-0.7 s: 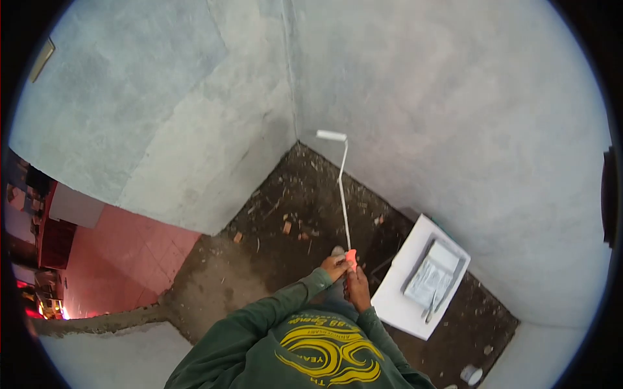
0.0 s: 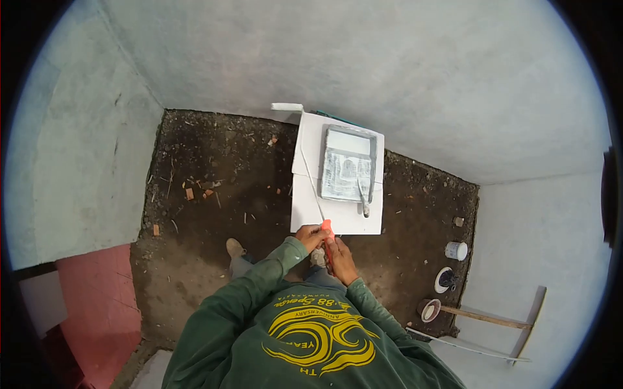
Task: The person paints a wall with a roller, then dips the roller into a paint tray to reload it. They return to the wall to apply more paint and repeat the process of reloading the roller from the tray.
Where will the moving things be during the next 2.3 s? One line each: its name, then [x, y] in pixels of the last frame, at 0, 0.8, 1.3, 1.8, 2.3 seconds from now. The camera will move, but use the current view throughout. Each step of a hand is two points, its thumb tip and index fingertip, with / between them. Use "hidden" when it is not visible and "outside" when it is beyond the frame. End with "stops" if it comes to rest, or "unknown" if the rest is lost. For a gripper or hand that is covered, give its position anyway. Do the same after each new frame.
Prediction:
long paint roller with orange handle: [312, 185] [391, 212] [393, 213] [377, 203] [370, 196]
left hand: [329, 231]/[329, 237] [307, 265]/[307, 263] [265, 308]/[262, 307] [314, 217]/[307, 214] [316, 194]/[309, 192]
right hand: [332, 240]/[327, 246] [402, 254]/[396, 261] [398, 253]/[395, 259] [385, 245]/[381, 252] [379, 237]/[374, 245]

